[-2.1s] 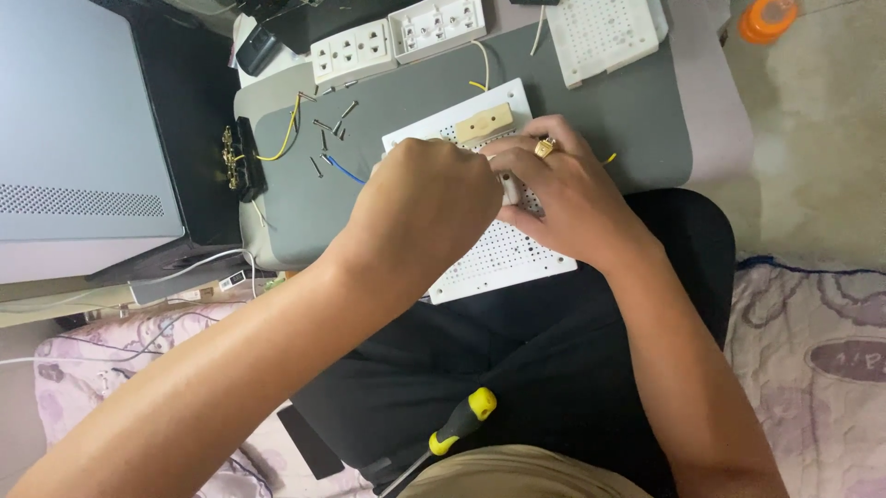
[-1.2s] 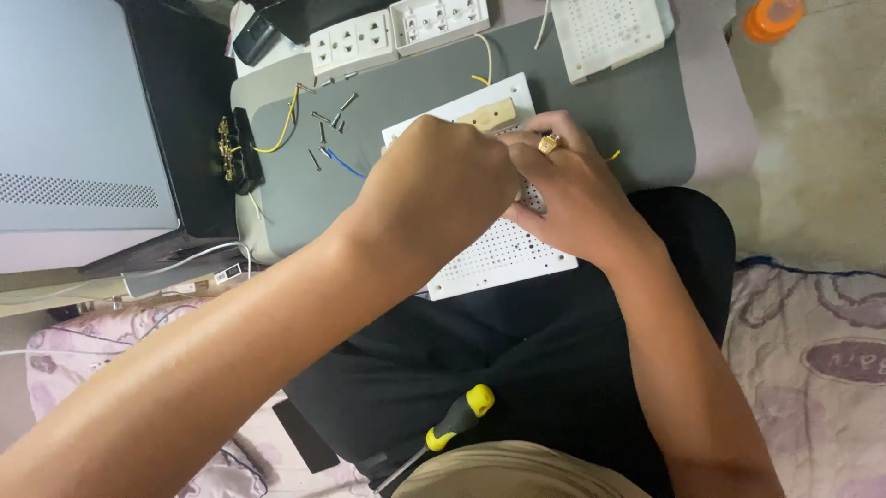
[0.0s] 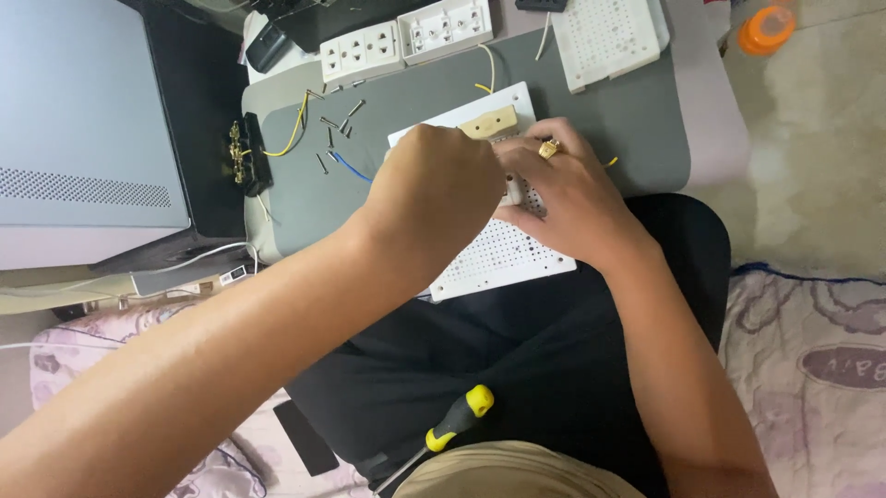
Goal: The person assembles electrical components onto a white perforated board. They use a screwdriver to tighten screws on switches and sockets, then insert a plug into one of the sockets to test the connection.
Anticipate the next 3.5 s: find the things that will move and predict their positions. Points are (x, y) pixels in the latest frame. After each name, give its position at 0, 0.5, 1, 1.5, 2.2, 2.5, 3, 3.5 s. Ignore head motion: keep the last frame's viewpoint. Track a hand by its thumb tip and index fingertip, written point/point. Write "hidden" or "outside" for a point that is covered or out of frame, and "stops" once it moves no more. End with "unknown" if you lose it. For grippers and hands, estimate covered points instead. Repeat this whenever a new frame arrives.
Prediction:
white perforated board with switches: (480, 195) (481, 194) (479, 196) (482, 193) (478, 194) (478, 193) (475, 190) (468, 181)
left hand: (445, 198)/(446, 203) (435, 196)/(437, 203) (451, 196)/(455, 202) (449, 201)/(459, 208) (447, 196)/(461, 203) (447, 192)/(459, 201) (473, 148)/(486, 141) (452, 137)/(461, 125)
right hand: (507, 205)/(503, 181) (507, 206)/(499, 175) (507, 207)/(510, 187) (515, 200)/(509, 184) (514, 210)/(510, 188) (511, 208)/(507, 184) (497, 210)/(501, 162) (490, 198)/(484, 146)

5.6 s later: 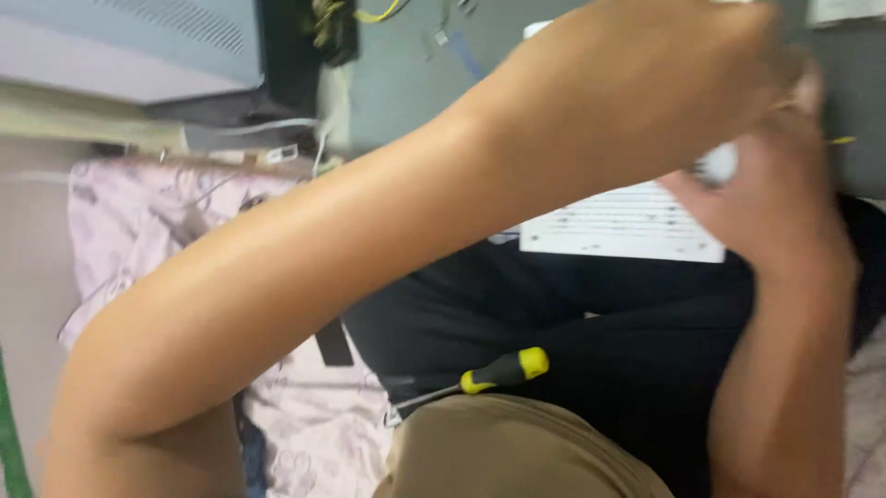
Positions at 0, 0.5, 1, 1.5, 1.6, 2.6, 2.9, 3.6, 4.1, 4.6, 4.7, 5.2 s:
white perforated board with switches: (623, 145) (623, 147) (622, 149) (631, 134) (629, 135) (586, 99) (586, 102) (599, 118) (610, 120) (628, 118) (632, 118) (630, 111)
blue-handled screwdriver: hidden hidden hidden (488, 40) (399, 41) hidden hidden hidden (409, 60) (542, 131) (549, 134) (549, 147)
small metal screw: (428, 37) (428, 37) (428, 37) (428, 37) (428, 37) outside outside hidden hidden hidden hidden hidden
left hand: (689, 39)/(714, 119) (633, 74)/(670, 122) (637, 97)/(686, 132) (478, 26)/outside (371, 7)/outside (380, 17)/(400, 6) outside (400, 61)/(422, 42) (430, 49)/(447, 8) (615, 135)/(604, 126) (624, 130)/(607, 127) (604, 145)/(592, 83)

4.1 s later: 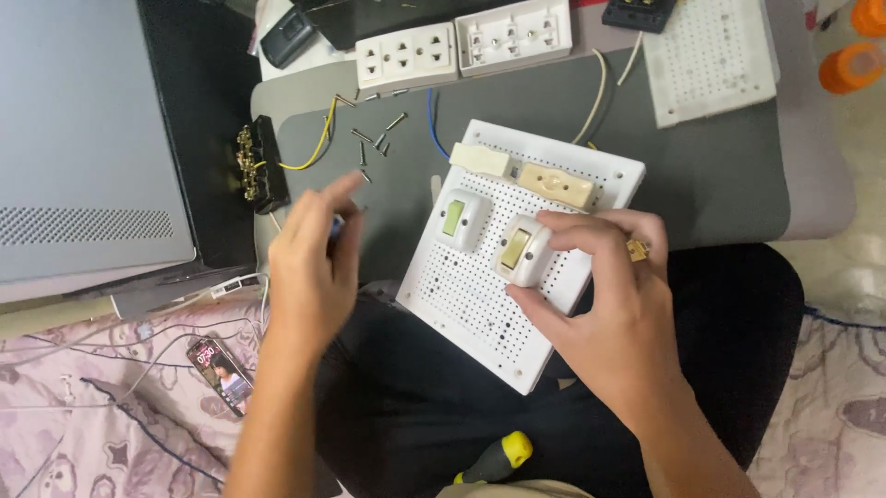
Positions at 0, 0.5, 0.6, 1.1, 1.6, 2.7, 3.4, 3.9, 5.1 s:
white perforated board with switches: (519, 249) (533, 248) (535, 248) (531, 255) (521, 256) (506, 257) (506, 256) (506, 252) (505, 263)
blue-handled screwdriver: (335, 228) (465, 275) (471, 279) (474, 291) (478, 303) (479, 304) (464, 302) (469, 312) (434, 308)
left hand: (352, 214)/(359, 182) (526, 266)/(515, 262) (532, 263)/(518, 264) (520, 278)/(494, 235) (507, 260)/(509, 248) (509, 263)/(506, 262) (507, 271)/(502, 268) (515, 278)/(509, 278) (474, 282)/(455, 265)
right hand: (512, 280)/(562, 249) (522, 276)/(564, 258) (525, 275)/(560, 261) (564, 287)/(587, 282) (575, 272)/(638, 225) (562, 275)/(593, 200) (564, 271)/(595, 203) (552, 285)/(595, 205) (517, 311)/(588, 215)

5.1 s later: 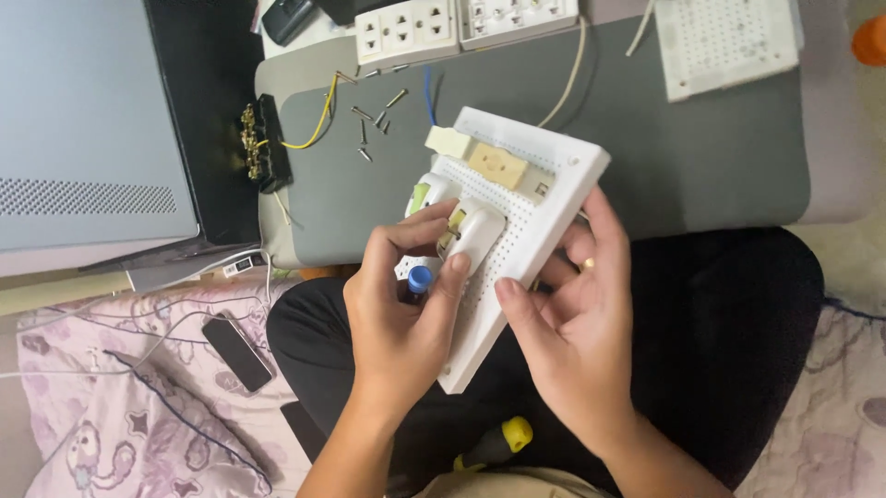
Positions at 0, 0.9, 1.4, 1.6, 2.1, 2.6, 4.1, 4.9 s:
white perforated board with switches: (491, 238) (452, 240) (453, 235) (452, 236) (458, 265) (449, 263) (430, 262) (430, 267)
blue-handled screwdriver: (418, 282) (377, 281) (383, 282) (384, 281) (376, 315) (384, 314) (374, 315) (363, 316)
left hand: (460, 257)/(442, 240) (420, 260)/(411, 249) (425, 262)/(422, 251) (423, 261)/(421, 250) (437, 310)/(403, 269) (418, 294)/(406, 287) (408, 304)/(393, 296) (394, 309)/(389, 300)
right hand: (502, 287)/(580, 189) (464, 304)/(557, 195) (481, 298)/(569, 193) (481, 299)/(566, 190) (474, 322)/(556, 226) (461, 332)/(561, 241) (442, 353)/(518, 278) (432, 358)/(518, 285)

